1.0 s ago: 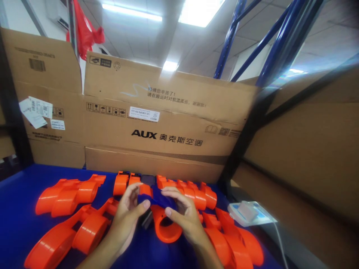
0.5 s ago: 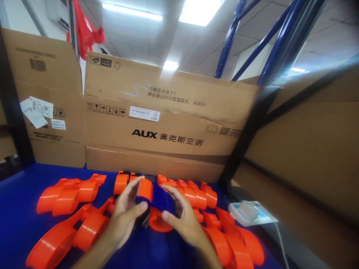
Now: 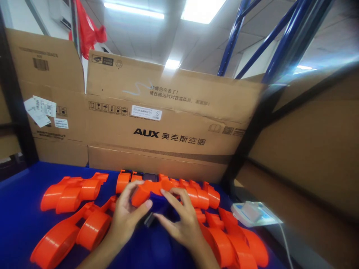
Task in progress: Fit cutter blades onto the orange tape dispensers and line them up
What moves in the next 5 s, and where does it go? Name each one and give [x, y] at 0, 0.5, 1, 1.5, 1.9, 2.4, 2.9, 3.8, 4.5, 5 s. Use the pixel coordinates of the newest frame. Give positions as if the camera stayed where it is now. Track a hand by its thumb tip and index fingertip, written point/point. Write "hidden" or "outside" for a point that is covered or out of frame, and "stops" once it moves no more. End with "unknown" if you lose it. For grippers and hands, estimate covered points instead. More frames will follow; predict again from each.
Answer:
orange tape dispenser: [149, 194] [149, 194] [153, 195] [156, 199] [109, 171] [108, 178] [107, 183] hidden [107, 181] [107, 181]
orange tape dispenser: [92, 188] [92, 188] [92, 188] [92, 188] [92, 188] [92, 188] [92, 188] [118, 182] [162, 233] [130, 209]
blue plastic side piece: [161, 205] [160, 205] [167, 204] [173, 184] [126, 161] hidden hidden hidden hidden hidden
left hand: [148, 199]/[140, 181] [148, 200]/[138, 184] [151, 207]/[144, 178] [154, 205]/[151, 184] [109, 168]/[106, 162] unknown
right hand: [160, 211]/[163, 189] [159, 214]/[163, 190] [165, 213]/[172, 186] [180, 199]/[166, 184] [188, 190]/[171, 178] [192, 188]/[172, 182] [195, 189]/[173, 183] [176, 189]/[169, 185] [172, 190]/[168, 200] [154, 213]/[153, 206]

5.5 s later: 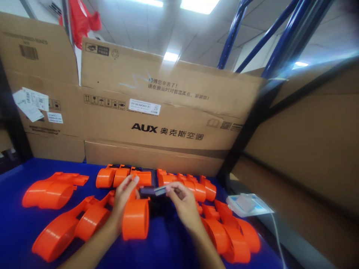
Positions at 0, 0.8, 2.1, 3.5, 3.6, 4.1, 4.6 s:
orange tape dispenser: [136, 211] [142, 219] [151, 223] [137, 212] [136, 212] [148, 225] [149, 229]
metal cutter blade: [161, 191] [165, 180] [154, 180] [147, 175] [147, 175] [153, 181] [155, 184]
left hand: [139, 176]/[137, 184] [146, 183]/[144, 185] [153, 191]/[152, 182] unknown
right hand: [167, 186]/[165, 189] [170, 184]/[169, 183] [163, 191]/[157, 183] [165, 195]/[164, 192] [166, 192]/[166, 189] [165, 192]/[165, 182] [162, 196]/[160, 184]

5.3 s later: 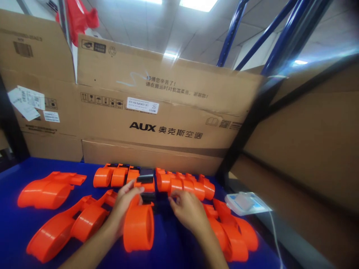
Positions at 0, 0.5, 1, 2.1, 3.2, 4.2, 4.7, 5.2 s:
orange tape dispenser: [139, 220] [139, 220] [140, 220] [145, 227] [144, 227] [141, 232] [146, 238] [135, 230]
blue plastic side piece: hidden hidden [162, 195] [168, 188] [165, 199] [162, 196] [159, 200] [140, 183]
left hand: [144, 187]/[143, 184] [145, 188]/[143, 186] [144, 188]/[142, 184] [151, 191]/[150, 184] [151, 191]/[151, 184] [152, 190]/[149, 179] [161, 206]/[162, 187] [141, 182]/[150, 179]
right hand: [171, 196]/[171, 198] [171, 208]/[174, 208] [166, 191]/[162, 188] [169, 185]/[168, 182] [161, 197]/[161, 203] [168, 196]/[169, 200] [163, 193]/[161, 186] [166, 190]/[162, 191]

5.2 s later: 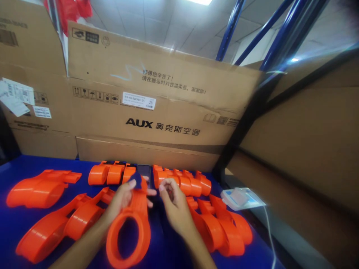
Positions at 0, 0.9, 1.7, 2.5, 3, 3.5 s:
orange tape dispenser: [131, 228] [157, 237] [159, 214] [156, 203] [155, 202] [153, 203]
blue plastic side piece: [136, 180] [151, 201] [161, 182] [158, 187] stops
left hand: [137, 179]/[147, 176] [150, 200]/[157, 188] [141, 189]/[143, 173] [147, 190]/[141, 171] [147, 190]/[140, 171] [141, 192]/[139, 168]
right hand: [162, 187]/[159, 188] [168, 190]/[171, 189] [168, 187]/[166, 179] [160, 194]/[159, 182] [160, 193]/[159, 182] [159, 196]/[161, 179]

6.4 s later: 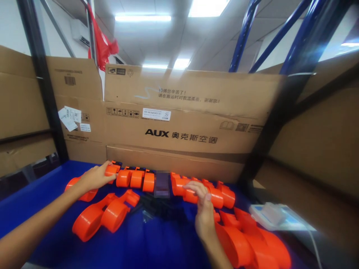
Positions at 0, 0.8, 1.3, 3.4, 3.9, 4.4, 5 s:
orange tape dispenser: [112, 172] [109, 181] stops
orange tape dispenser: [117, 213] [117, 219] [148, 218] hidden hidden [146, 202] [151, 207]
metal cutter blade: hidden hidden hidden hidden hidden [169, 198] [173, 172]
left hand: [117, 174]/[113, 166] [109, 230]/[131, 211] [139, 232]/[161, 218] unknown
right hand: [208, 194]/[185, 189] [205, 198]/[181, 195] [176, 194]/[172, 185] [161, 218]/[157, 218] [160, 219]/[158, 221] [176, 193]/[175, 198] [180, 170]/[180, 174]

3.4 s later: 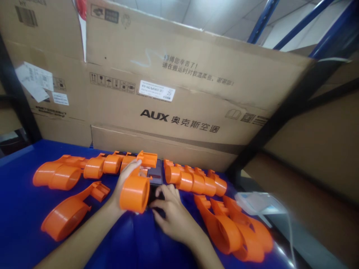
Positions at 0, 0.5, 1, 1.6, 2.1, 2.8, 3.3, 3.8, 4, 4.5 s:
orange tape dispenser: hidden hidden [140, 198] [144, 202] [153, 208] [148, 206] [147, 208] [152, 209] stops
metal cutter blade: hidden hidden [166, 189] [173, 162] [176, 168] [176, 170] [176, 171] [170, 169] [167, 170] [162, 169]
right hand: [155, 209]/[150, 209] [153, 210]/[152, 211] [173, 184]/[172, 189] [183, 160]/[181, 164] [184, 168]/[182, 169] [184, 169]/[182, 169] [184, 169]/[182, 170] [176, 173]/[176, 176] [174, 174]/[172, 177] [168, 185]/[165, 173]

